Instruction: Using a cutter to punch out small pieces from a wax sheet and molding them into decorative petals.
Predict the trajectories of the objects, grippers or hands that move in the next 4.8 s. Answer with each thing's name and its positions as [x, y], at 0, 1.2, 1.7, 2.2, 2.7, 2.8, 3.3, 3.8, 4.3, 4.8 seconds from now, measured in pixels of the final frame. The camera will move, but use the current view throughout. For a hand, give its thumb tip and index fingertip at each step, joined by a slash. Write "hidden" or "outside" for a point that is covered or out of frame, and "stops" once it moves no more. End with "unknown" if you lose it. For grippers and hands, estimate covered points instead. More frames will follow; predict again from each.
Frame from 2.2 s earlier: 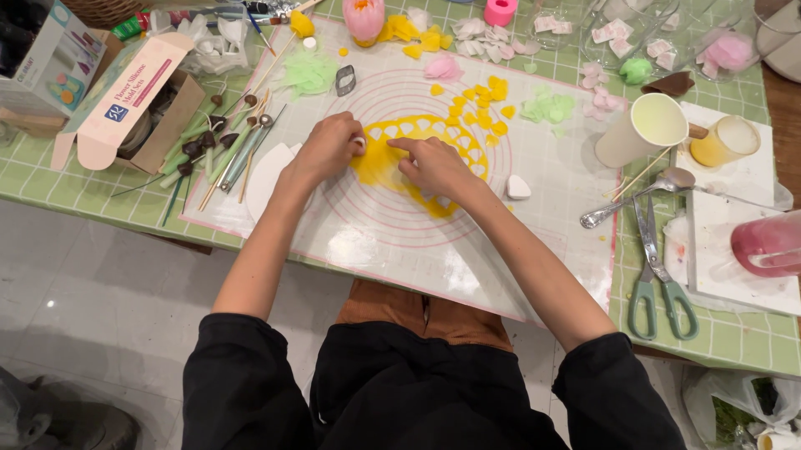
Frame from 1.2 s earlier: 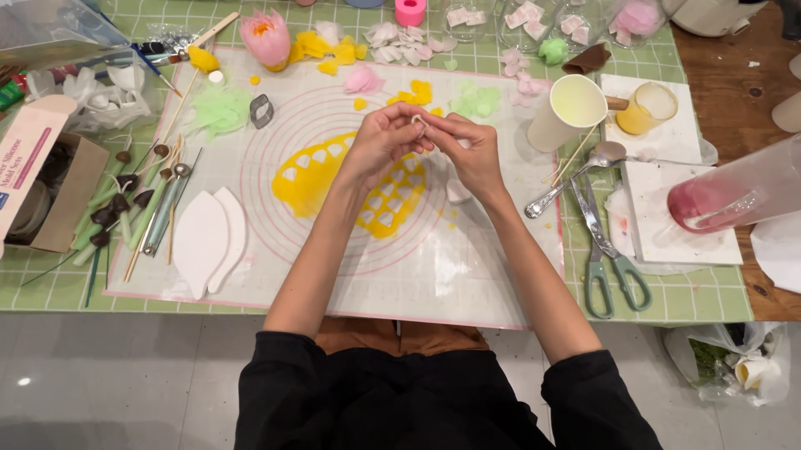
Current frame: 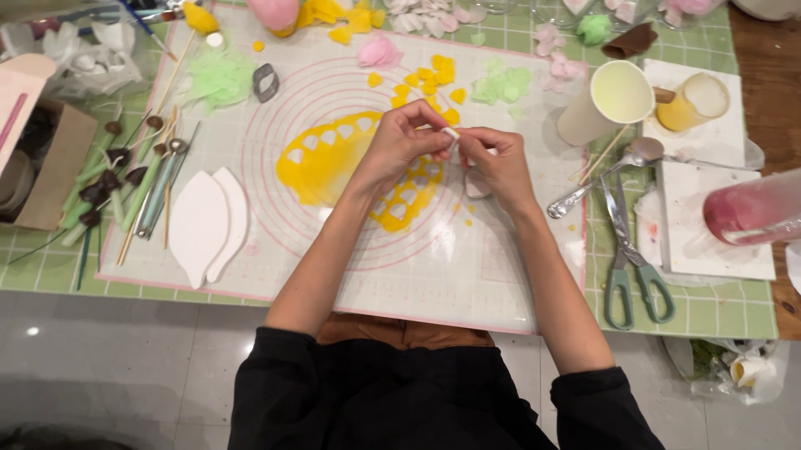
small white petal cutter: [451, 135] [447, 132] [448, 191] stops
white silicone petal mold, concave half: [476, 185] [476, 185] [476, 185] [465, 138] [452, 139] [451, 140] [499, 120] [465, 133] [461, 139] [464, 142]
white silicone petal mold, matching half: [470, 193] [470, 193] [470, 193] [470, 193] [470, 191] [470, 191] [470, 189] [460, 129] [457, 135] [462, 139]
single yellow wax petal: [453, 140] [459, 133] [463, 128] [455, 145] [450, 145] [449, 146] [500, 121] hidden hidden hidden
left hand: [446, 136]/[440, 128] [448, 136]/[440, 130] [450, 141]/[455, 137] [450, 142]/[446, 140] [447, 142]/[441, 138] [449, 138]/[442, 131] [473, 210]/[482, 170] [468, 149]/[456, 105] [463, 156]/[460, 107] [470, 145]/[466, 127]
right hand: [461, 140]/[452, 135] [468, 135]/[460, 142] [472, 130]/[464, 139] [478, 129]/[450, 123] [465, 137]/[445, 124] [464, 137]/[443, 123] [517, 120]/[499, 105] [492, 124]/[463, 113] [474, 129]/[452, 114] [467, 139]/[456, 125]

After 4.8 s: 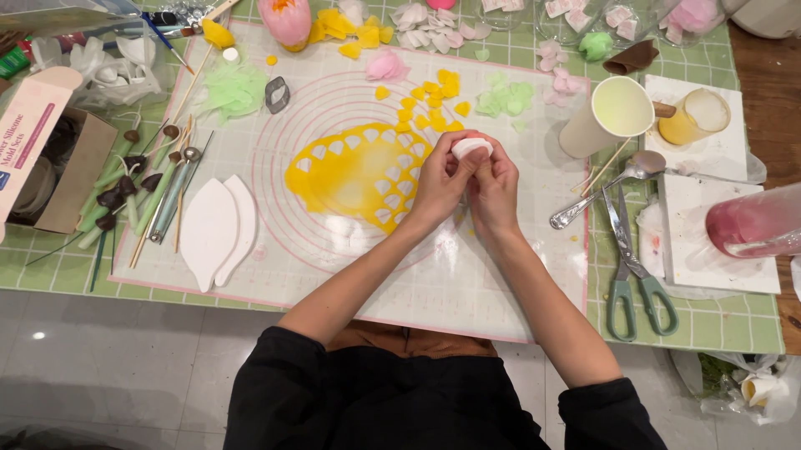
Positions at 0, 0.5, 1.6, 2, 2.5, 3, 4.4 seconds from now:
white silicone petal mold, concave half: [473, 151] [468, 156] [468, 156] [480, 145] [515, 120] [479, 143] [469, 144]
white silicone petal mold, matching half: [472, 148] [466, 152] [466, 152] [471, 142] [475, 226] [476, 210] [476, 210]
single yellow wax petal: hidden hidden hidden hidden [517, 121] [471, 143] hidden
left hand: [480, 153]/[476, 136] [471, 154]/[474, 142] [462, 145]/[472, 140] [470, 146]/[467, 128] [477, 211]/[477, 201] [468, 151]/[468, 137] [397, 109]/[401, 81]
right hand: [477, 147]/[466, 134] [476, 152]/[464, 140] [468, 152]/[462, 143] [499, 134]/[475, 119] [540, 120]/[511, 107] [485, 139]/[477, 134] [452, 145]/[450, 135]

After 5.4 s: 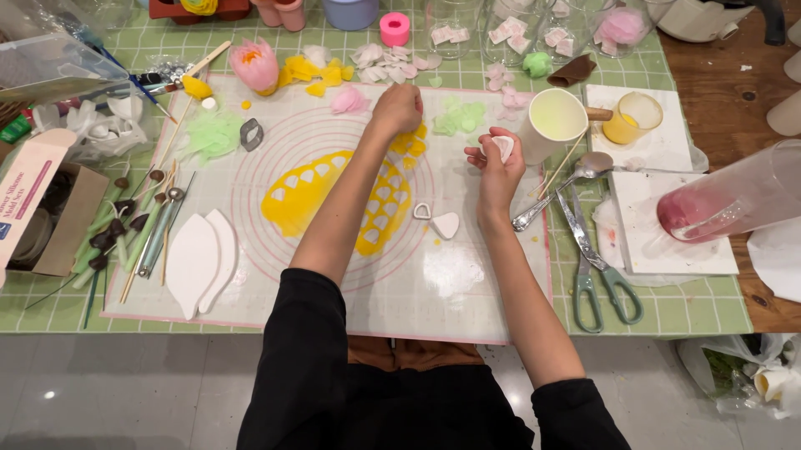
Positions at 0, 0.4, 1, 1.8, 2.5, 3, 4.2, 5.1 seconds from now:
white silicone petal mold, concave half: [502, 148] [505, 148] [518, 152] [510, 153] [510, 152] [504, 151] [503, 157] [490, 157]
bunch of yellow wax cutouts: [409, 141] [412, 134] [419, 125] stops
left hand: [412, 115]/[416, 112] [409, 90]/[411, 77] [405, 145]/[387, 108] [417, 104]/[416, 75] [406, 160]/[406, 144] [424, 100]/[425, 84] [311, 175]/[308, 169] [202, 122]/[190, 104]
right hand: [488, 137]/[491, 129] [492, 138]/[494, 130] [511, 142]/[517, 134] [505, 144]/[508, 136] [505, 143]/[508, 134] [500, 143]/[504, 134] [521, 141]/[505, 140] [504, 137]/[490, 141]

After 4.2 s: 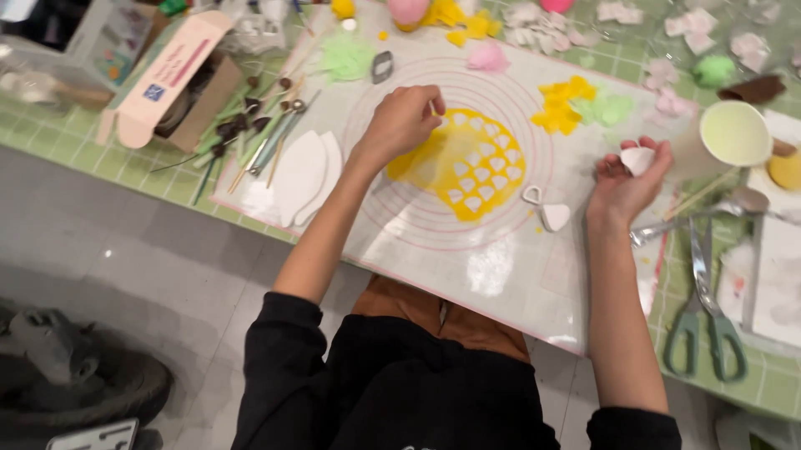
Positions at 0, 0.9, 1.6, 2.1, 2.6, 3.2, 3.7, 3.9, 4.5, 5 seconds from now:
white silicone petal mold, concave half: [637, 160] [621, 156] [616, 150] [617, 150] [607, 147] [601, 146] [602, 146] [601, 146] [600, 145] [583, 146]
larger white petal cutter: hidden hidden hidden hidden [423, 89] [445, 112] [456, 119] [456, 119] [464, 121] [463, 128]
left hand: [436, 121]/[435, 114] [342, 42]/[337, 21] [268, 8]/[265, 6] outside [416, 77]/[422, 71] [436, 107]/[439, 98] [445, 129]/[456, 107] [445, 131]/[457, 111] [450, 133]/[469, 97] [449, 134]/[460, 92]
right hand: [667, 147]/[646, 142] [647, 138]/[627, 139] [641, 133]/[622, 133] [641, 133]/[623, 132] [633, 132]/[612, 131] [626, 130]/[605, 130] [626, 130]/[605, 130] [626, 131]/[605, 131] [625, 130]/[603, 131] [569, 133]/[567, 128]

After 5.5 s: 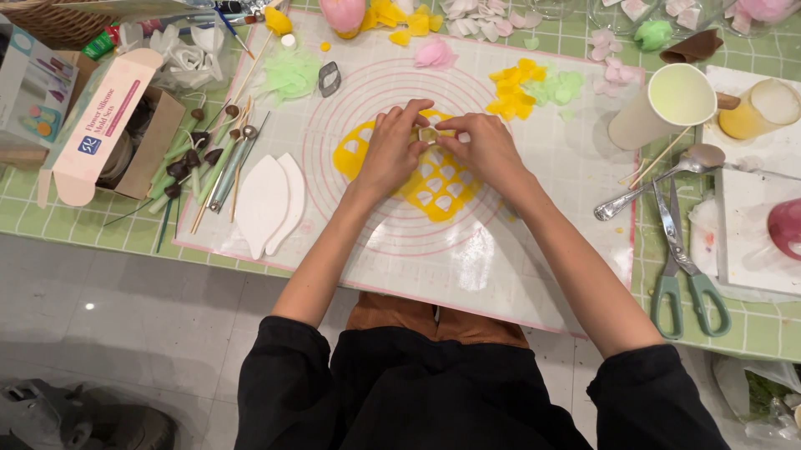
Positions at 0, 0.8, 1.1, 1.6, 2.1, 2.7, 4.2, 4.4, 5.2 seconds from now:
larger white petal cutter: [428, 135] [423, 136] [424, 137] [427, 132] [432, 134] [388, 111] [347, 166] stops
left hand: [424, 145]/[431, 105] [423, 146]/[417, 124] [425, 142]/[415, 128] [421, 137]/[433, 119] [420, 135]/[428, 130] [392, 111]/[391, 99] [342, 168]/[339, 156] [343, 171]/[339, 163] [345, 172]/[340, 163]
right hand: [440, 142]/[440, 127] [434, 143]/[436, 133] [434, 144]/[436, 132] [439, 139]/[434, 124] [443, 144]/[441, 135] [448, 144]/[444, 130] [349, 177]/[353, 162] [350, 177]/[356, 170] [349, 175]/[354, 162]

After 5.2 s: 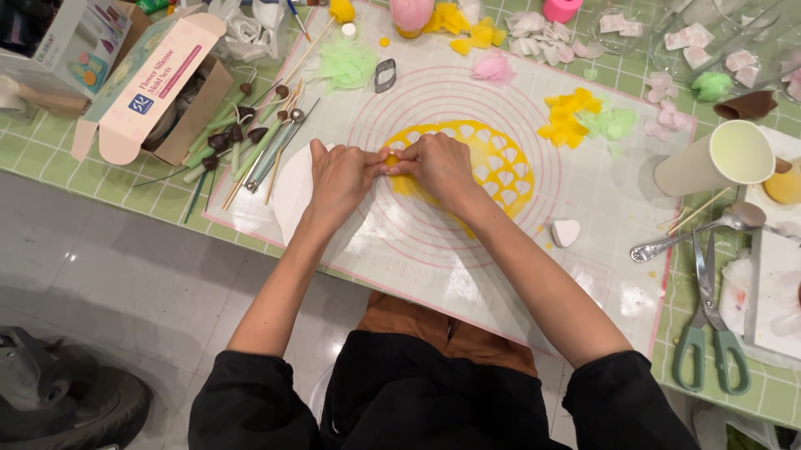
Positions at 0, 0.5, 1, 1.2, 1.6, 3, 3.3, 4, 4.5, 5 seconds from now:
left hand: [388, 166]/[384, 156] [383, 176]/[381, 155] [385, 171]/[389, 153] [383, 170]/[386, 150] [384, 171]/[384, 148] [383, 178]/[386, 157] [387, 176]/[394, 149] [395, 175]/[400, 149] stops
right hand: [391, 169]/[397, 157] [404, 169]/[402, 151] [397, 180]/[402, 151] [395, 179]/[400, 148] [397, 175]/[400, 146] [387, 195]/[391, 145] [386, 195]/[391, 139] [391, 187]/[401, 139] stops

